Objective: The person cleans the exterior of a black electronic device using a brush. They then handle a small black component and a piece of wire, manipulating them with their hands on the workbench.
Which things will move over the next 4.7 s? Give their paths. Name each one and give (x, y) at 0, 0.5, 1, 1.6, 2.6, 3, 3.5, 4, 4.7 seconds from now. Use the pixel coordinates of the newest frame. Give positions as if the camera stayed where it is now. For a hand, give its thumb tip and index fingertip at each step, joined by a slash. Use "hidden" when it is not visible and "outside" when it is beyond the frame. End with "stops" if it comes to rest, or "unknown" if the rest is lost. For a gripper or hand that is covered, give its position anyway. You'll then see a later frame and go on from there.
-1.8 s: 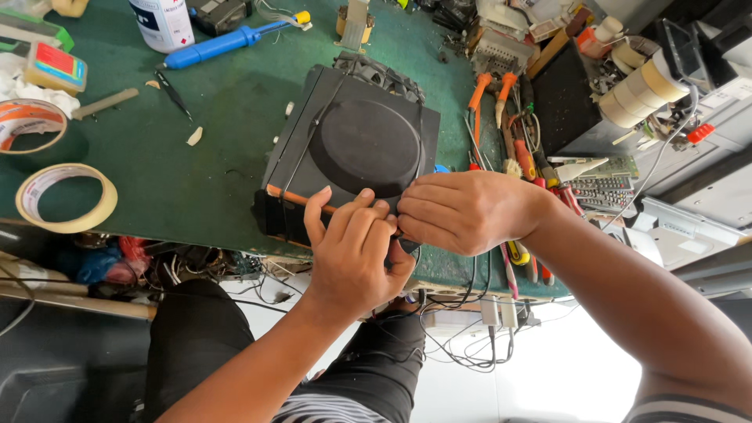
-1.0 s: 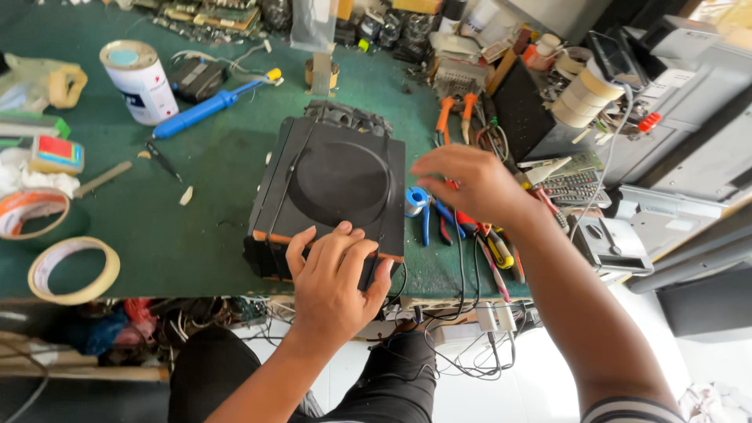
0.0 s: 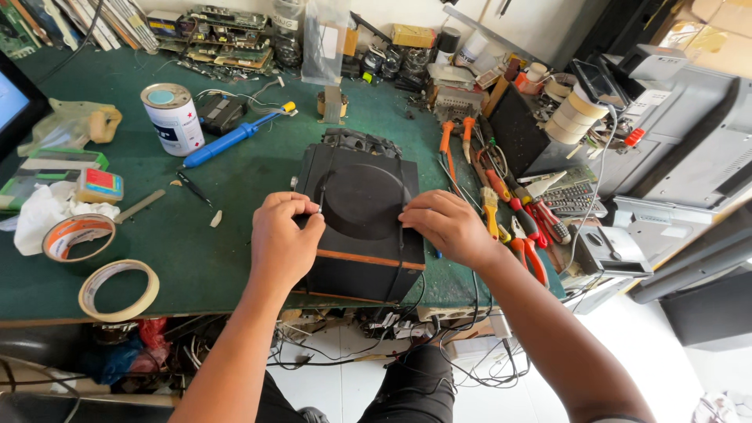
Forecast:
left hand: (317, 219)/(316, 215) (323, 206)/(304, 192) (366, 217)/(314, 184) (365, 219)/(314, 186) (281, 265)/(293, 240) (323, 265)/(331, 255) (331, 219)/(324, 224) (341, 223)/(333, 218) (340, 224)/(336, 223)
right hand: (408, 221)/(402, 219) (415, 192)/(410, 187) (399, 179)/(398, 174) (403, 178)/(400, 180) (403, 251)/(402, 231) (429, 272)/(455, 250) (329, 252)/(339, 248) (337, 250)/(349, 254) (335, 254)/(359, 254)

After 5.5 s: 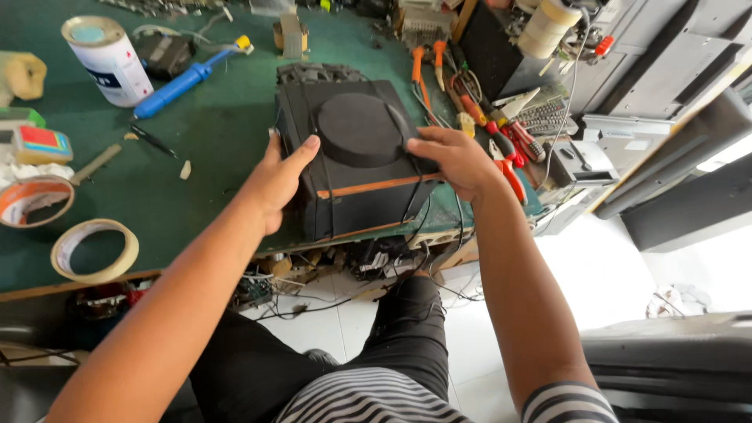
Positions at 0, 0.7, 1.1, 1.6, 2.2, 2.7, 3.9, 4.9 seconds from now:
black speaker set bundled with ties: (353, 147) (351, 80) (334, 96) (340, 93) (340, 83) (347, 85) (347, 90) (338, 104)
left hand: (315, 135)/(276, 138) (314, 142)/(254, 75) (305, 203)/(239, 129) (302, 208)/(241, 141) (289, 185)/(293, 167) (299, 185)/(300, 175) (305, 185)/(302, 166) (281, 212)/(266, 187)
right hand: (421, 142)/(422, 132) (385, 160)/(401, 125) (378, 196)/(395, 173) (381, 205)/(403, 194) (395, 182)/(396, 166) (388, 184)/(390, 172) (388, 175)/(387, 156) (388, 195)/(396, 188)

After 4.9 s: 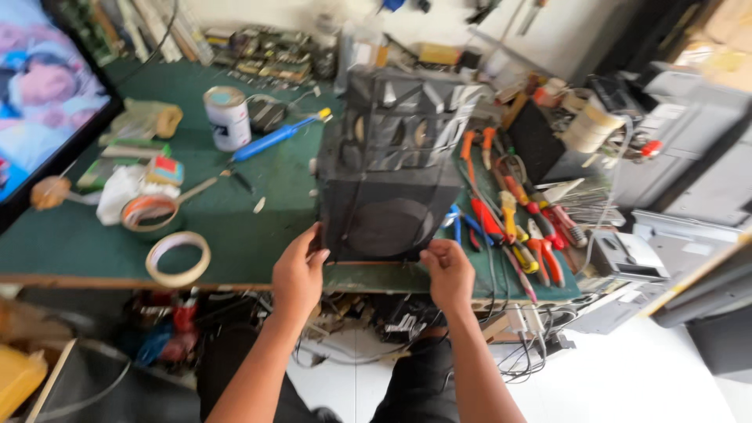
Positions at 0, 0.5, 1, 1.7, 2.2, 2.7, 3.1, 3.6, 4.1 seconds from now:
black speaker set bundled with ties: (390, 167) (386, 168) (383, 171) (393, 100) (409, 71) (409, 71) (409, 71) (409, 71) (391, 176)
translucent plastic pouch: (358, 49) (358, 49) (358, 49) (358, 49) (358, 49) (394, 7) outside (310, 52) (263, 214)
right hand: (422, 253)/(430, 247) (419, 254)/(425, 254) (423, 248)/(420, 245) (457, 176)/(452, 175) (372, 50)/(370, 30) outside outside (542, 79)/(542, 83) (459, 171)/(443, 178)

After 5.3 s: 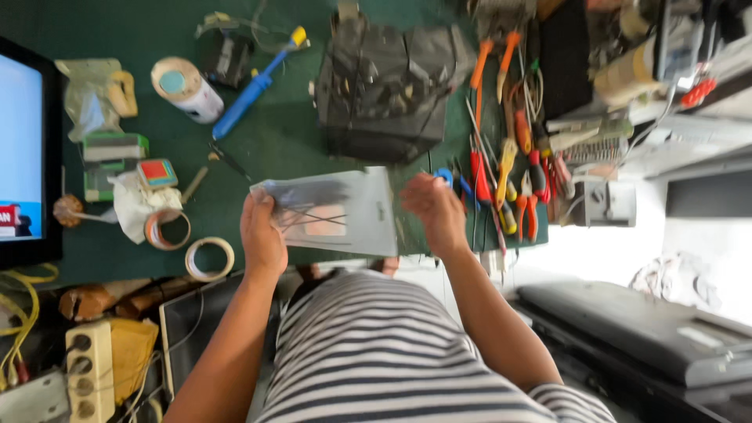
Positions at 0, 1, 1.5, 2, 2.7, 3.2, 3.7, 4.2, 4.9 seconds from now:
translucent plastic pouch: (327, 211) (356, 242) (370, 245) (358, 244) (284, 242) stops
black cable tie: hidden hidden (369, 235) (369, 225) (367, 210) (344, 194) (382, 197) (374, 196) (353, 170)
left hand: (269, 196)/(274, 191) (303, 229)/(304, 227) (316, 235)/(299, 221) (300, 237)/(286, 224) (339, 223)/(328, 200) (306, 183)/(305, 177) (354, 190)/(349, 183) (361, 202)/(363, 198) (304, 155)/(305, 154)
right hand: (443, 182)/(421, 180) (389, 246)/(386, 241) (403, 233)/(408, 215) (414, 223)/(415, 219) (407, 226)/(407, 224) (401, 224)/(408, 207) (406, 206)/(407, 201) (388, 195)/(392, 185) (402, 184)/(403, 175)

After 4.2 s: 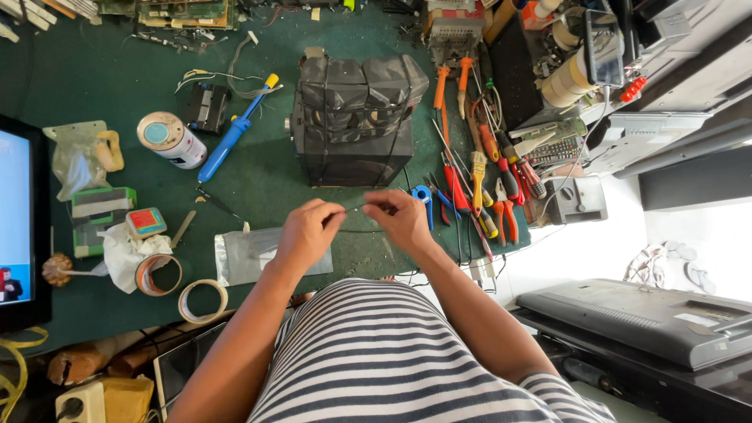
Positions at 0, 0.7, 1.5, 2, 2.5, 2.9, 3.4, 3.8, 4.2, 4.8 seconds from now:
black cable tie: (355, 209) (332, 187) (331, 165) (341, 164) (351, 164) (355, 164) (352, 164) (351, 164) (347, 160) (312, 154)
left hand: (343, 216)/(344, 213) (284, 178)/(285, 177) (313, 169)/(313, 165) (311, 171)/(314, 165) (324, 166)/(320, 163) (323, 170)/(316, 165) (314, 171)/(312, 163) (313, 170)/(303, 171) (304, 162)/(294, 176) (256, 160)/(238, 173)
right hand: (368, 206)/(370, 197) (380, 195)/(380, 187) (347, 165)/(351, 166) (367, 162)/(393, 168) (381, 163)/(397, 171) (387, 164)/(398, 169) stops

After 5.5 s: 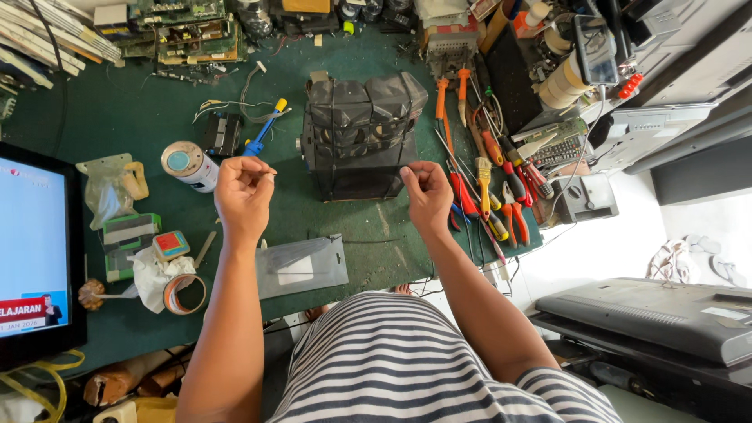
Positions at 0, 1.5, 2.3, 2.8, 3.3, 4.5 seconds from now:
black cable tie: (335, 169) (351, 184) (381, 185) (388, 186) (398, 197) hidden
left hand: (270, 174)/(258, 171) (324, 179)/(326, 176) (371, 184)/(370, 183) (375, 174)/(369, 179) (385, 177)/(378, 181) (346, 206)/(343, 201)
right hand: (405, 170)/(411, 169) (372, 189)/(376, 190) (387, 180)/(397, 179) (396, 184)/(399, 178) (406, 198)/(407, 193) (409, 223)/(408, 223)

